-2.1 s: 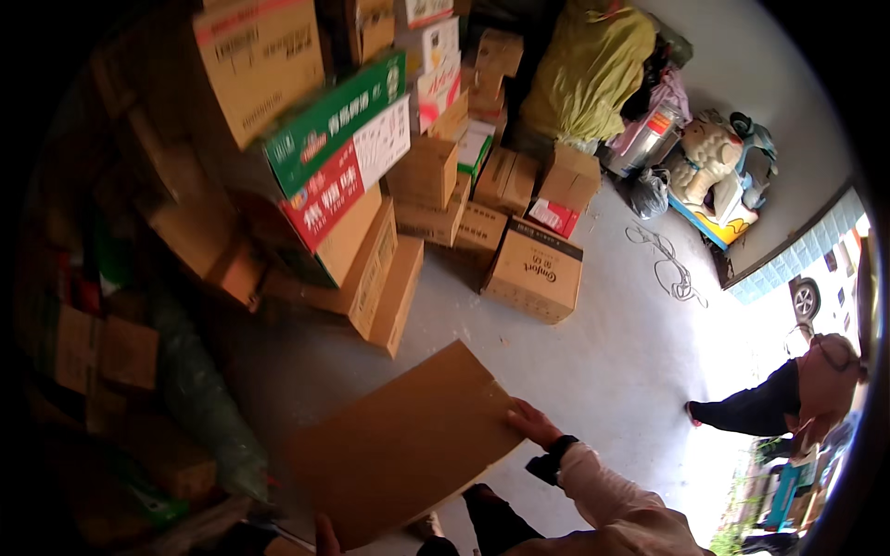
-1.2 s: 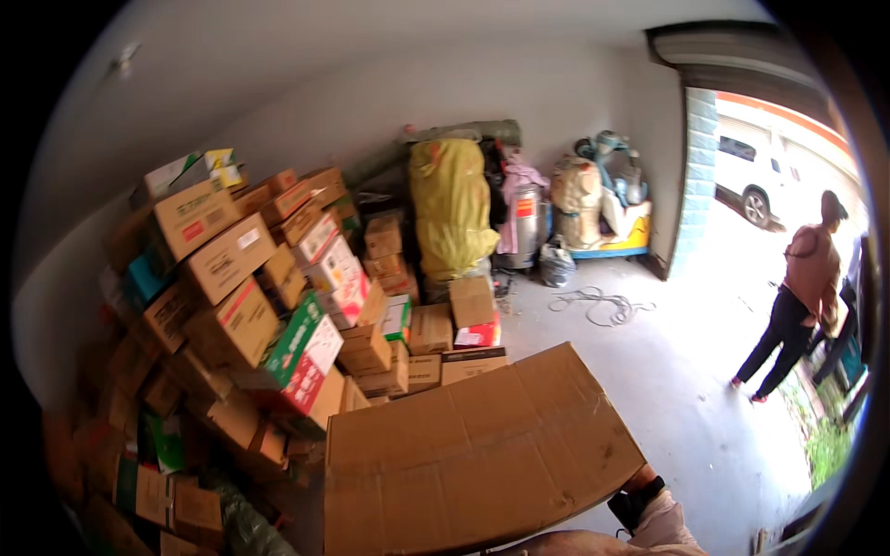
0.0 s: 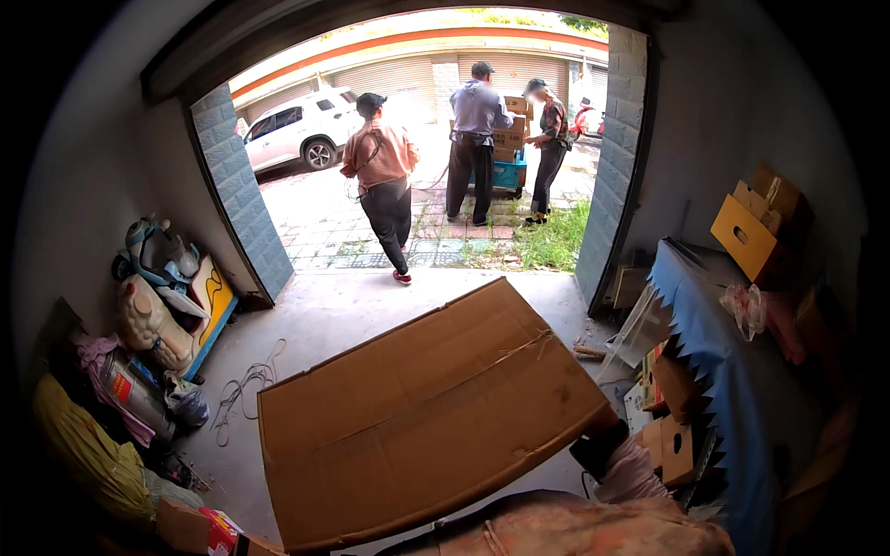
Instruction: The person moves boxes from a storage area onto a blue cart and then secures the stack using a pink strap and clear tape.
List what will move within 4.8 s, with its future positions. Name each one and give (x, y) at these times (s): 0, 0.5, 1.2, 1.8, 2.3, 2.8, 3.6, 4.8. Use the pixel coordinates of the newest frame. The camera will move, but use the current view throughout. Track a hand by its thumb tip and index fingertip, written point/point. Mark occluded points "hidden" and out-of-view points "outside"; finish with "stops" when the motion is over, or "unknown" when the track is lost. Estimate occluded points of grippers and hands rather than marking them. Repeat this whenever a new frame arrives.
large cardboard box with blue stripe: (428, 414) (419, 359) (465, 249) (427, 217) (413, 198) (424, 194) (480, 154) (503, 133)
left hand: (304, 487)/(312, 471) (292, 433)/(307, 423) (361, 284)/(368, 283) (338, 249)/(347, 248) (341, 222)/(347, 223) (360, 195)/(362, 197) (444, 157)/(450, 160) (469, 134)/(476, 137)
right hand: (570, 395)/(559, 376) (545, 360)/(541, 343) (549, 271)/(548, 262) (494, 229)/(494, 222) (466, 208)/(466, 204) unknown

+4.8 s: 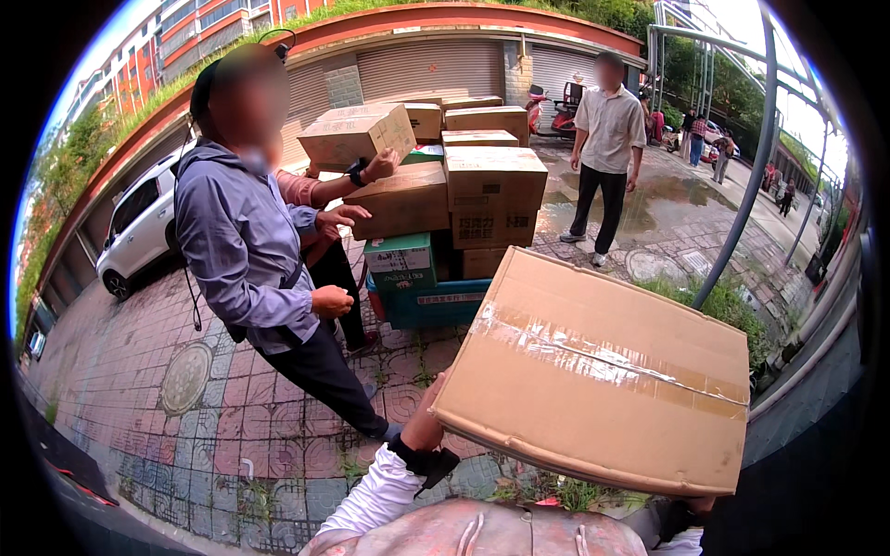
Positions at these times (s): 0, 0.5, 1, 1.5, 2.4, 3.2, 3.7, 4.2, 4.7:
large cardboard box with blue stripe: (601, 370) (526, 309) (503, 263) (435, 219) (391, 175) (402, 169) (403, 171) (400, 171) (400, 179)
left hand: (444, 377)/(470, 370) (396, 363)/(399, 348) (407, 315)/(402, 302) (303, 313)/(314, 303) (299, 199)/(308, 199) (313, 191)/(323, 193) (310, 192)/(319, 196) (314, 194)/(318, 198) (328, 204)/(324, 206)

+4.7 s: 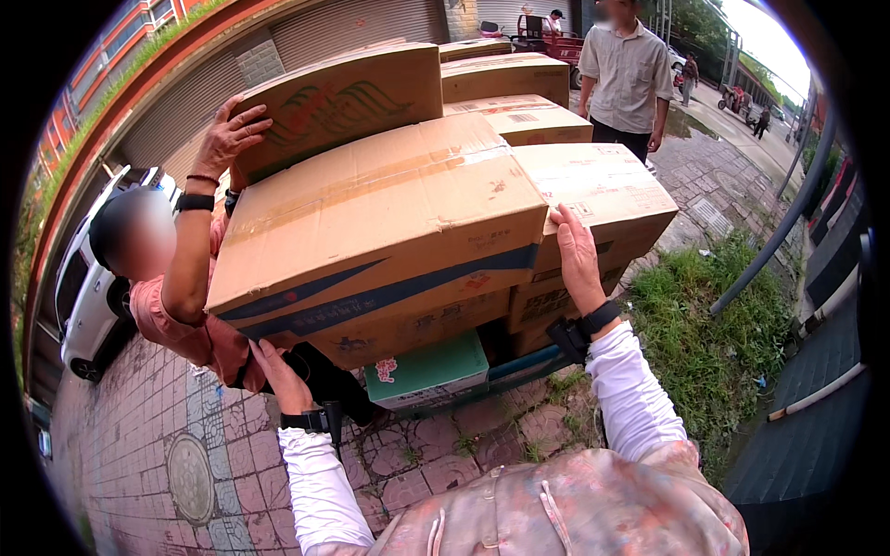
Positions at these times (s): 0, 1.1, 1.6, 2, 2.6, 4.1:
left hand: (261, 344)/(254, 332) (353, 317)/(289, 298) (467, 361)/(443, 313) (609, 473)/(633, 434) (615, 555)/(645, 528) (582, 233)/(557, 207)
right hand: (565, 227)/(562, 205) (581, 311)/(572, 288) (626, 413)/(626, 393) (643, 540)/(642, 525) outside outside

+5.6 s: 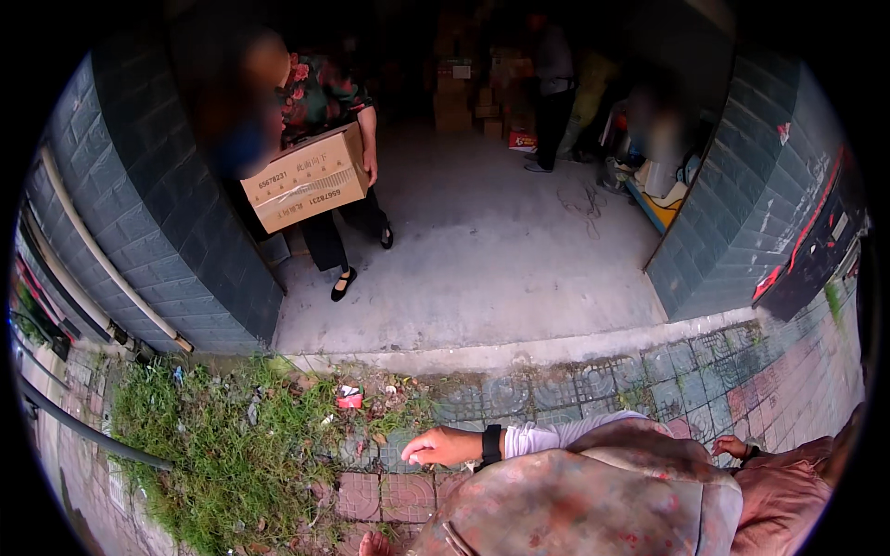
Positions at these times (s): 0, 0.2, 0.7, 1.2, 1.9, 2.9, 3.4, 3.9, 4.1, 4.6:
left hand: (368, 532)/(374, 533) (387, 520)/(391, 518) (430, 518)/(424, 516) (456, 541)/(453, 541) outside outside outside outside outside outside
right hand: (416, 458)/(405, 459) (417, 445)/(405, 446) (435, 391)/(427, 399) (394, 442)/(392, 450) (385, 553)/outside outside outside outside stops

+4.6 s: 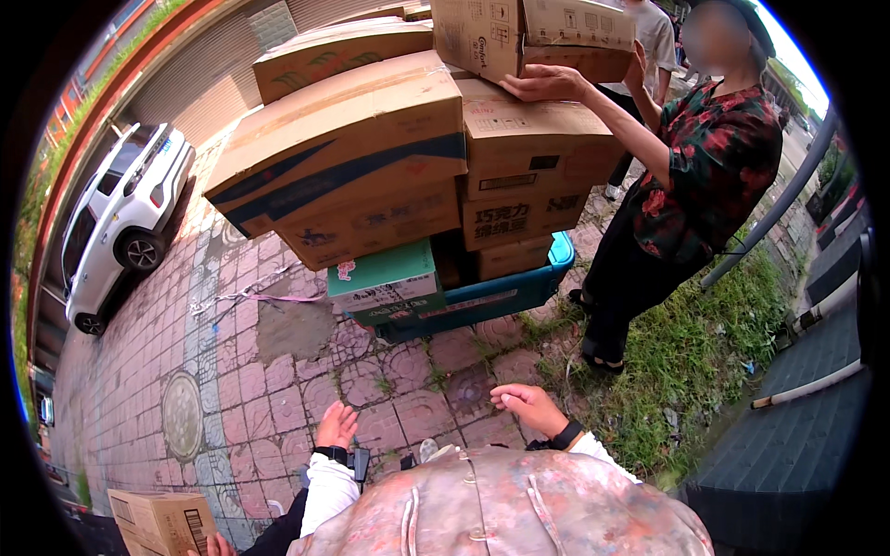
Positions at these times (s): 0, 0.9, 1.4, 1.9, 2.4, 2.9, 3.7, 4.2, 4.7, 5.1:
brown Comfort cardboard box: (531, 36) (531, 36) (531, 36) (531, 36) (531, 36) (531, 36) (530, 22) (520, 33) (509, 32) (512, 29)
left hand: (339, 406)/(339, 401) (347, 407)/(348, 403) (366, 393)/(366, 389) (364, 399)/(365, 395) (361, 402)/(363, 398) (353, 403)/(355, 398) (385, 376)/(382, 370) (406, 385)/(400, 383) (414, 362)/(408, 360) (417, 367)/(412, 364)
right hand: (505, 398)/(493, 394) (500, 398)/(489, 393) (494, 401)/(485, 395) (485, 391)/(476, 387) (496, 356)/(488, 348) (553, 233)/(557, 212) (558, 53)/(566, 42) (601, 43)/(598, 48) (593, 48)/(589, 50) (592, 51)/(598, 51)

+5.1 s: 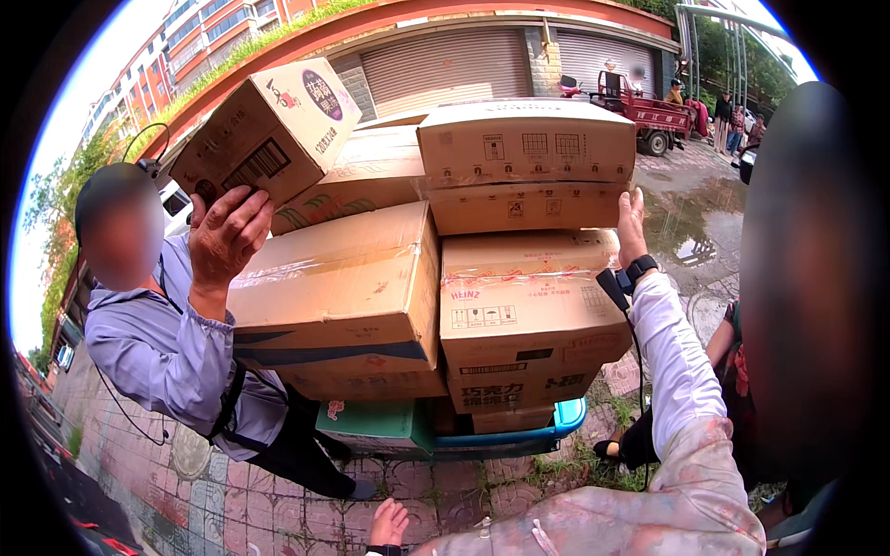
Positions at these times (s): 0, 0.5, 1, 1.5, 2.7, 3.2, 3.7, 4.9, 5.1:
left hand: (388, 502)/(387, 496) (378, 517)/(378, 510) (363, 526)/(363, 518) (369, 527)/(369, 519) (365, 525)/(366, 517) (368, 520)/(369, 512) (370, 515)/(371, 507) (381, 515)/(378, 506) (373, 500)/(363, 488)
right hand: (622, 192)/(633, 186) (532, 355)/(538, 321) (516, 390)/(515, 364) (511, 410)/(509, 386) (506, 400)/(503, 379) (530, 389)/(529, 370) (540, 360)/(541, 353) (538, 371)/(539, 360) (541, 373)/(542, 362)

